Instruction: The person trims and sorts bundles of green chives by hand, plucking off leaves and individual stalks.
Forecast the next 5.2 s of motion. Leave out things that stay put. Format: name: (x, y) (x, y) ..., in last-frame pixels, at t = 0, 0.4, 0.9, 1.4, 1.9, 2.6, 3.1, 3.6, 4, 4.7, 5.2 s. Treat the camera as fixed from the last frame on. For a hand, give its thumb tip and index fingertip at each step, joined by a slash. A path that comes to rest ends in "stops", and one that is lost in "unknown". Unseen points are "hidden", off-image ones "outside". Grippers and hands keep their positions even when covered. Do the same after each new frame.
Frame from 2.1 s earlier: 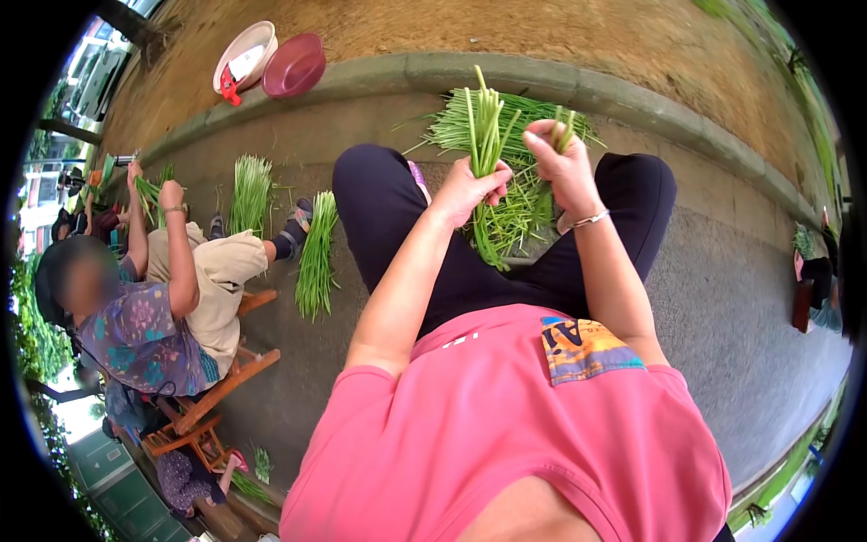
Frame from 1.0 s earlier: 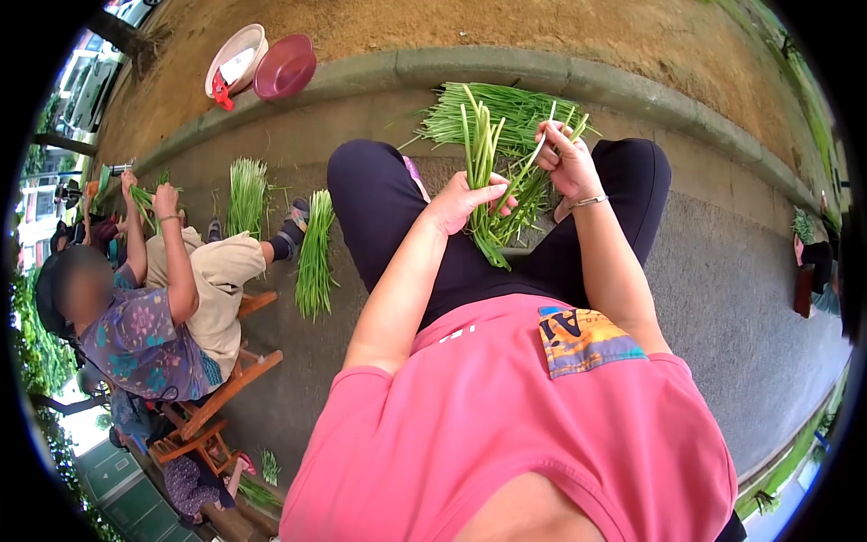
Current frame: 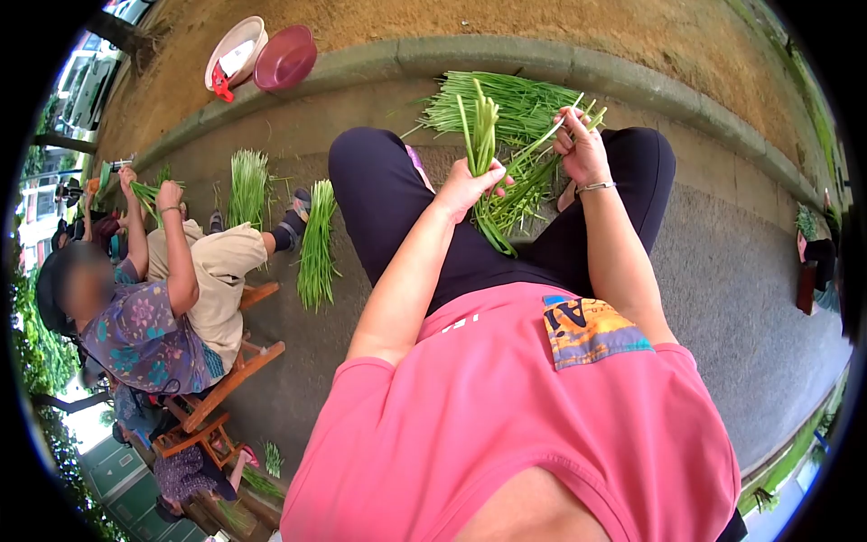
bunch of green chives: (480, 160) (475, 158) (479, 160) (481, 160) (483, 157) (476, 158) (481, 158) (477, 159) (474, 160) (462, 152) (487, 160)
bunch of green chives: (566, 142) (566, 145) (564, 147) (570, 139) (524, 151) (548, 146) (539, 153) (549, 150) (557, 145) (570, 143) (530, 151)
left hand: (502, 171)/(505, 174) (499, 165)/(502, 165) (502, 170)/(503, 173) (503, 173)/(503, 176) (504, 170)/(505, 174) (502, 164)/(509, 160) (505, 168)/(509, 171) (499, 166)/(502, 167) (493, 166)/(494, 171) (483, 157)/(488, 160) (508, 177)/(505, 176)
right hand: (571, 111)/(565, 111) (567, 116)/(562, 117) (559, 118)/(554, 121) (576, 110)/(566, 116) (501, 138)/(504, 148) (545, 118)/(540, 127) (533, 125)/(529, 136) (550, 119)/(541, 128) (553, 118)/(544, 126) (585, 111)/(574, 118) (507, 142)/(511, 142)

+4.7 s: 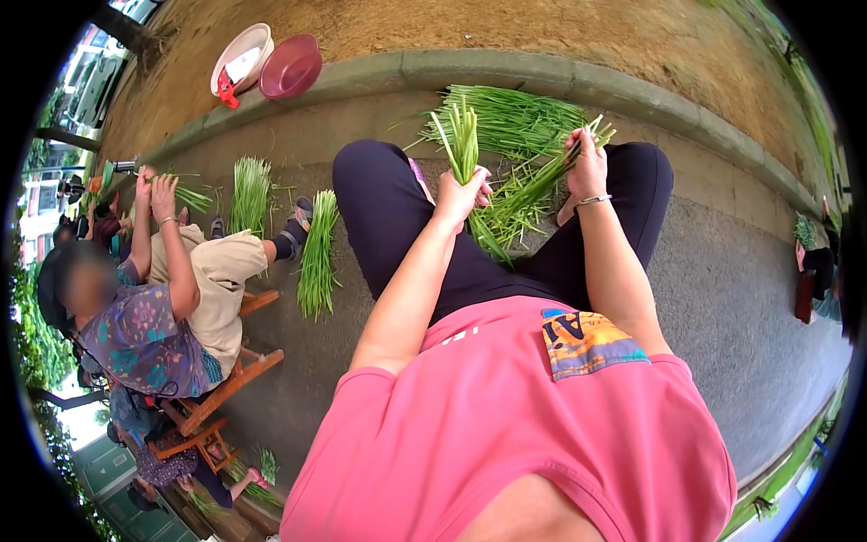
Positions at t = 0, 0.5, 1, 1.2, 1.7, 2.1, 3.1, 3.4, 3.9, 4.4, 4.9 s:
bunch of green chives: (463, 167) (488, 175) (476, 174) (470, 169) (463, 169) (461, 168) (457, 166) (457, 166) (467, 169) (470, 169) (463, 169)
bunch of green chives: (569, 159) (530, 167) (537, 168) (538, 166) (543, 166) (534, 164) (570, 153) (553, 159) (533, 161) (531, 161) (559, 153)
left hand: (484, 172)/(489, 175) (508, 193)/(505, 191) (499, 177)/(508, 178) (496, 171)/(504, 168) (490, 172)/(494, 172) (488, 171)/(491, 170) (484, 168)/(483, 167) (482, 169)/(480, 169) (493, 173)/(495, 174) (495, 169)/(500, 168) (486, 168)/(492, 170)
right hand: (585, 128)/(574, 134) (508, 158)/(511, 158) (521, 154)/(523, 159) (522, 152)/(520, 156) (524, 153)/(522, 152) (508, 162)/(510, 149) (554, 134)/(552, 139) (531, 148)/(533, 156) (523, 145)/(516, 148) (525, 143)/(514, 148) (575, 127)/(563, 131)

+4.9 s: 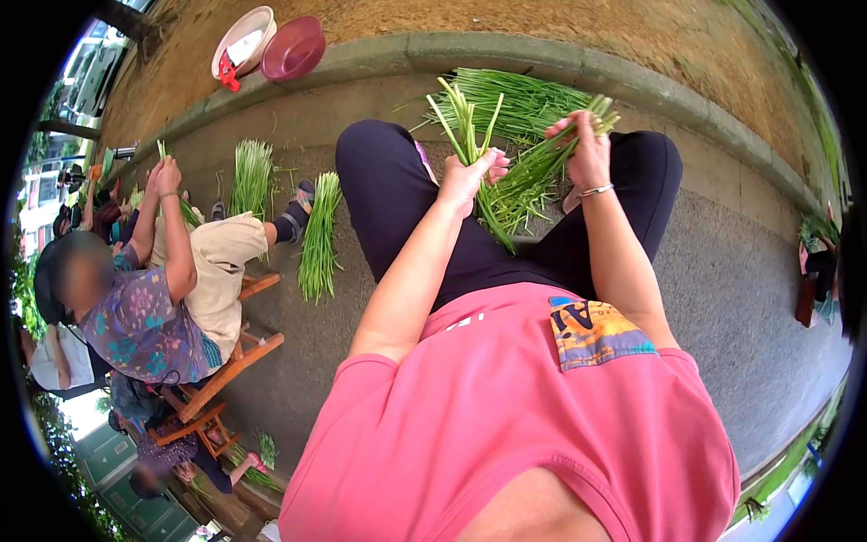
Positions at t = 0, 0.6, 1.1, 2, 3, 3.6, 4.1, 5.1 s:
bunch of green chives: (470, 152) (488, 156) (489, 158) (465, 153) (483, 155) (482, 153) (484, 156) (477, 151)
bunch of green chives: (569, 138) (544, 146) (561, 143) (566, 140) (542, 149) (541, 151) (541, 151) (549, 150)
left hand: (493, 151)/(500, 153) (514, 169)/(516, 169) (516, 175)/(519, 169) (488, 155)/(491, 151) (510, 160)/(511, 162) (506, 157)/(506, 165) (512, 166)/(507, 171) (494, 164)/(493, 171)
right hand: (586, 112)/(574, 116) (521, 132)/(523, 134) (555, 120)/(559, 127) (568, 118)/(573, 128) (524, 139)/(534, 148) (523, 141)/(532, 151) (524, 141)/(533, 151) (530, 137)/(533, 144)

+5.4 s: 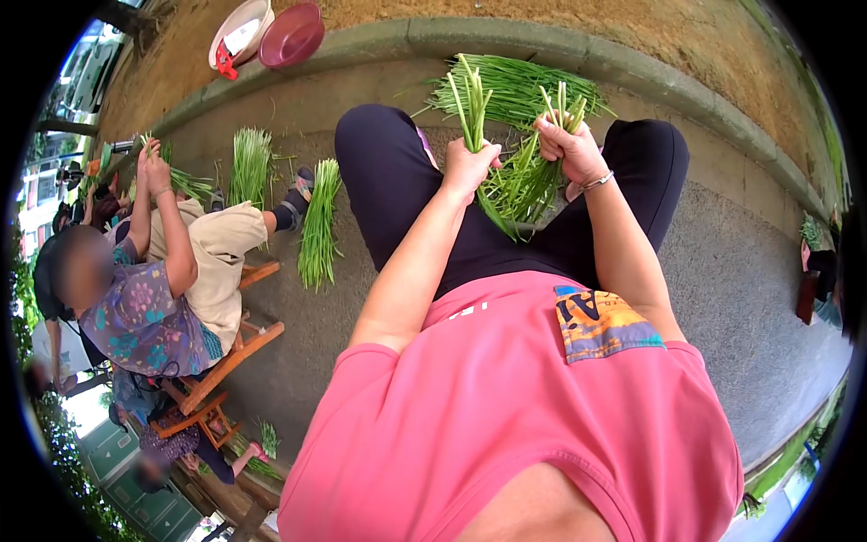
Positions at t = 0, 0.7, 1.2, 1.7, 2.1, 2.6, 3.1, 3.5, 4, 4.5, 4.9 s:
bunch of green chives: (474, 137) (484, 139) (475, 138) (476, 140) (477, 137) (498, 149) (483, 140) (477, 139) (495, 148) (485, 140) (480, 138)
bunch of green chives: (559, 134) (551, 135) (550, 135) (571, 128) (571, 126) (550, 130) (568, 129) (573, 128) (561, 131) (543, 136) (534, 140)
left hand: (498, 148)/(496, 153) (516, 153)/(512, 132) (509, 146)/(506, 131) (504, 144)/(496, 133) (505, 144)/(510, 148) (523, 163)/(525, 158) (507, 145)/(515, 148) (499, 141)/(507, 134) (518, 153)/(524, 149) (507, 144)/(511, 142) (502, 139)/(503, 136)
right hand: (542, 121)/(542, 126) (539, 117)/(532, 122) (543, 114)/(530, 122) (569, 103)/(560, 115) (545, 119)/(545, 121) (523, 128)/(524, 128) (548, 113)/(549, 116) (556, 107)/(559, 114) (538, 115)/(542, 123) (514, 141)/(519, 139) (504, 139)/(507, 133)

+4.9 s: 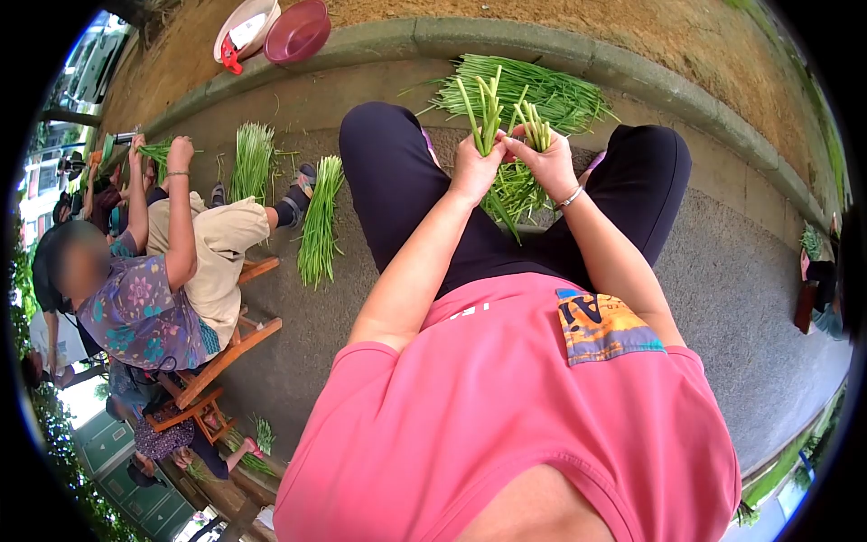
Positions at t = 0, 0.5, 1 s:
right hand: (509, 141)/(512, 136) (520, 141)/(520, 137) (529, 139)/(527, 140)

